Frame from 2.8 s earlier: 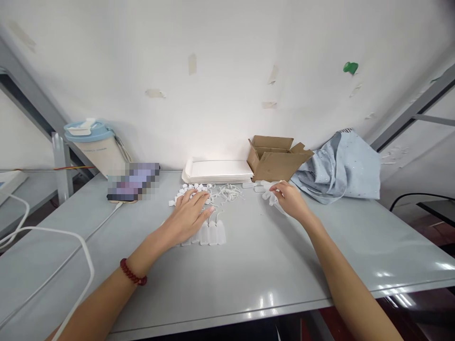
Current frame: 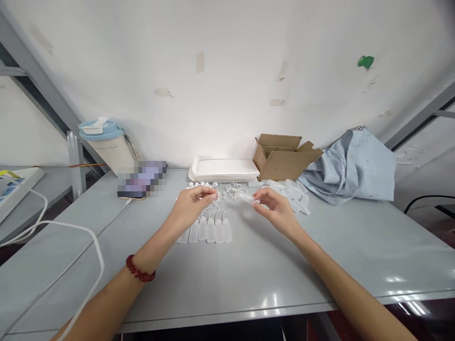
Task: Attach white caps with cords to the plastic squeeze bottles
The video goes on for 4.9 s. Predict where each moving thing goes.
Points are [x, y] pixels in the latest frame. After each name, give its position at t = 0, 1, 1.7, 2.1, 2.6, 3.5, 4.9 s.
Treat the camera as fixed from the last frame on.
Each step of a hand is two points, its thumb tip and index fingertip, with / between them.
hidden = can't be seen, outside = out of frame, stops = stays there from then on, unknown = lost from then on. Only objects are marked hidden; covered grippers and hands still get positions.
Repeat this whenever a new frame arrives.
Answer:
translucent plastic squeeze bottle: [247, 198] [236, 210] [236, 216] [237, 215] [240, 214] [240, 223] [235, 231]
white cap with cord: [215, 197] [225, 207] [229, 214] [231, 215] [238, 212] [238, 210] hidden
left hand: [218, 195]/[218, 195] [230, 203]/[231, 205] [241, 217]/[236, 219] [242, 218]/[236, 222] [238, 215]/[240, 218] [239, 230]/[247, 212] [235, 239]/[239, 224]
right hand: [253, 205]/[256, 203] [241, 218]/[246, 217] [239, 222]/[230, 213] [238, 221]/[236, 212] [239, 220]/[242, 214] [242, 212]/[236, 215] [239, 224]/[234, 223]

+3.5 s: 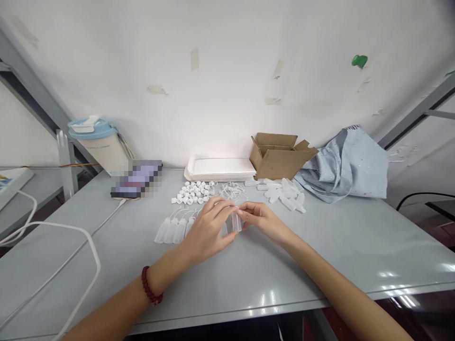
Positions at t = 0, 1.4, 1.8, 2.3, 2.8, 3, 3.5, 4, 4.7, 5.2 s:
translucent plastic squeeze bottle: [235, 222] [231, 230] stops
white cap with cord: [234, 209] hidden hidden [228, 219] stops
translucent plastic squeeze bottle: hidden hidden hidden hidden hidden hidden hidden [273, 191] [264, 190] [253, 196]
left hand: [234, 229]/[243, 210] [230, 238]/[235, 223] [230, 240]/[236, 222] [204, 204]/[215, 200] [199, 205]/[210, 208] [197, 207]/[213, 207] [195, 203]/[209, 200] [196, 202]/[209, 195] [197, 199]/[209, 177] [201, 200]/[213, 173]
right hand: [237, 211]/[231, 214] [235, 223]/[229, 222] [235, 223]/[229, 220] [273, 193]/[268, 189] [274, 195]/[269, 193] [276, 195]/[271, 193] [278, 199]/[269, 198] [274, 190]/[268, 188] [262, 194]/[263, 192] [249, 201]/[247, 195]

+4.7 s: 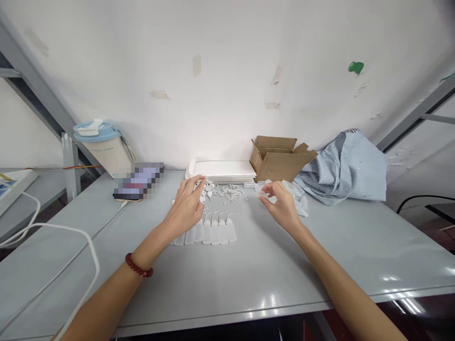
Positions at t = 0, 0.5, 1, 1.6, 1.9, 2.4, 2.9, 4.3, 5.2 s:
translucent plastic squeeze bottle: [264, 192] [253, 199] [237, 207] [242, 211] [242, 212] [240, 212] [235, 213] [240, 216] [240, 229]
white cap with cord: [206, 181] [208, 178] [232, 201] [229, 212] [229, 213] [230, 212] [230, 212] [238, 208] hidden
left hand: [198, 201]/[210, 179] [202, 202]/[214, 175] [222, 214]/[232, 200] [229, 211]/[227, 212] [229, 210]/[228, 206] [228, 210]/[230, 208] [231, 209]/[234, 212] [238, 225]/[242, 209] [241, 237]/[241, 224]
right hand: [263, 196]/[263, 194] [249, 203]/[248, 197] [238, 216]/[237, 206] [239, 216]/[239, 210] [238, 215]/[246, 211] [239, 215]/[253, 216] [238, 213]/[246, 212] [241, 209]/[237, 211] [243, 220]/[240, 227]

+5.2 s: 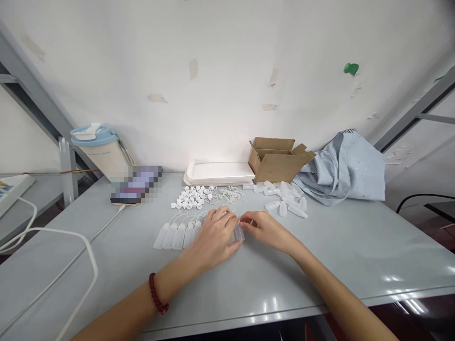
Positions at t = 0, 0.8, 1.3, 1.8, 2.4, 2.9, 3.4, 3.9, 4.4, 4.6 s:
translucent plastic squeeze bottle: [272, 206] [272, 206] [272, 205] [272, 205] [250, 203] [238, 211] [236, 213] [235, 219] stops
white cap with cord: hidden hidden hidden hidden [216, 200] [228, 207] [230, 210] stops
left hand: [240, 240]/[240, 227] [237, 242]/[240, 228] [223, 214]/[226, 209] [208, 208]/[210, 208] [217, 203]/[218, 201] [226, 207]/[228, 208] [229, 211]/[231, 211] [231, 212]/[232, 215] stops
right hand: [242, 222]/[239, 229] [241, 226]/[238, 231] [266, 207]/[258, 204] [282, 208]/[268, 204] [250, 206]/[246, 195] [241, 216]/[243, 209] [239, 220]/[241, 213] [233, 227]/[229, 210] [232, 229]/[229, 211] [232, 226]/[230, 214]

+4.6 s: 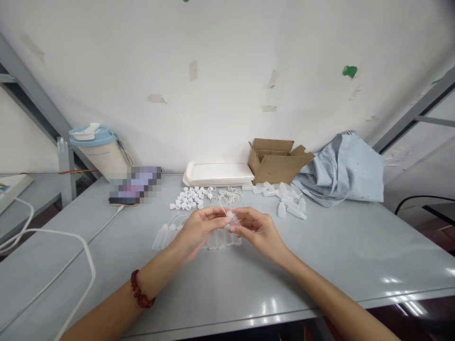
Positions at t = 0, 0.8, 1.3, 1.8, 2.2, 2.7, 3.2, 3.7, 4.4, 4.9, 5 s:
translucent plastic squeeze bottle: [232, 220] [243, 229] [244, 233] stops
white cap with cord: [229, 214] [241, 216] [240, 219] [240, 221] [239, 222] [239, 222] [239, 222] [239, 222] [239, 222] hidden hidden
translucent plastic squeeze bottle: [282, 209] [282, 209] [282, 209] [282, 209] [282, 209] [282, 209] [282, 209] [276, 204] [241, 201] [230, 211] [231, 210]
left hand: [230, 216]/[233, 215] [245, 238]/[249, 220] [245, 241]/[247, 227] [244, 242]/[245, 227] [244, 228]/[240, 218] [206, 207]/[214, 203] [212, 211]/[216, 208] [207, 210]/[220, 198] [217, 216]/[225, 205] [224, 223]/[234, 211] [223, 223]/[234, 212]
right hand: [231, 227]/[229, 215] [247, 220]/[246, 224] [249, 226]/[241, 229] [247, 225]/[240, 227] [247, 224]/[242, 226] [268, 210]/[263, 208] [287, 206]/[283, 205] [276, 205]/[276, 208] [246, 207]/[246, 198] [238, 219]/[234, 208] [238, 220]/[234, 208]

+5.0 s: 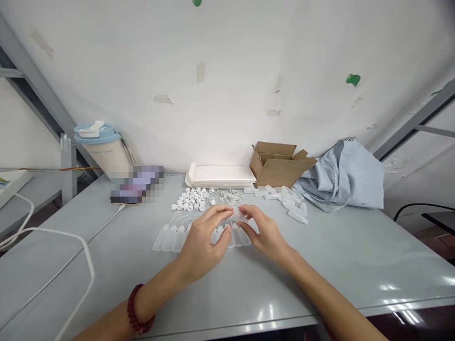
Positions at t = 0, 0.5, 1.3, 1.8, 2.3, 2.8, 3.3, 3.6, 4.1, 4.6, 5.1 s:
translucent plastic squeeze bottle: [238, 213] [240, 215] [242, 217] [242, 218] [242, 214] [243, 221] [244, 226] [246, 227] [253, 227] [259, 229] [256, 232]
white cap with cord: [232, 211] [235, 214] [238, 217] [239, 218] [237, 209] [240, 210] [239, 212] [240, 214] [248, 215] hidden hidden
left hand: [228, 226]/[239, 214] [229, 230]/[241, 219] [230, 233]/[246, 224] [231, 236]/[247, 229] [228, 227]/[240, 213] [233, 234]/[243, 211] [239, 233]/[245, 215] [242, 235]/[248, 217] [249, 233]/[255, 214] [255, 236]/[258, 222] [254, 240]/[256, 226]
right hand: [241, 223]/[238, 211] [242, 224]/[236, 207] [244, 223]/[237, 209] [244, 223]/[238, 208] [242, 221]/[240, 209] [246, 220]/[236, 209] [245, 220]/[232, 216] [244, 223]/[233, 222] [249, 218]/[245, 224] [261, 217]/[260, 230] [262, 224]/[252, 227]

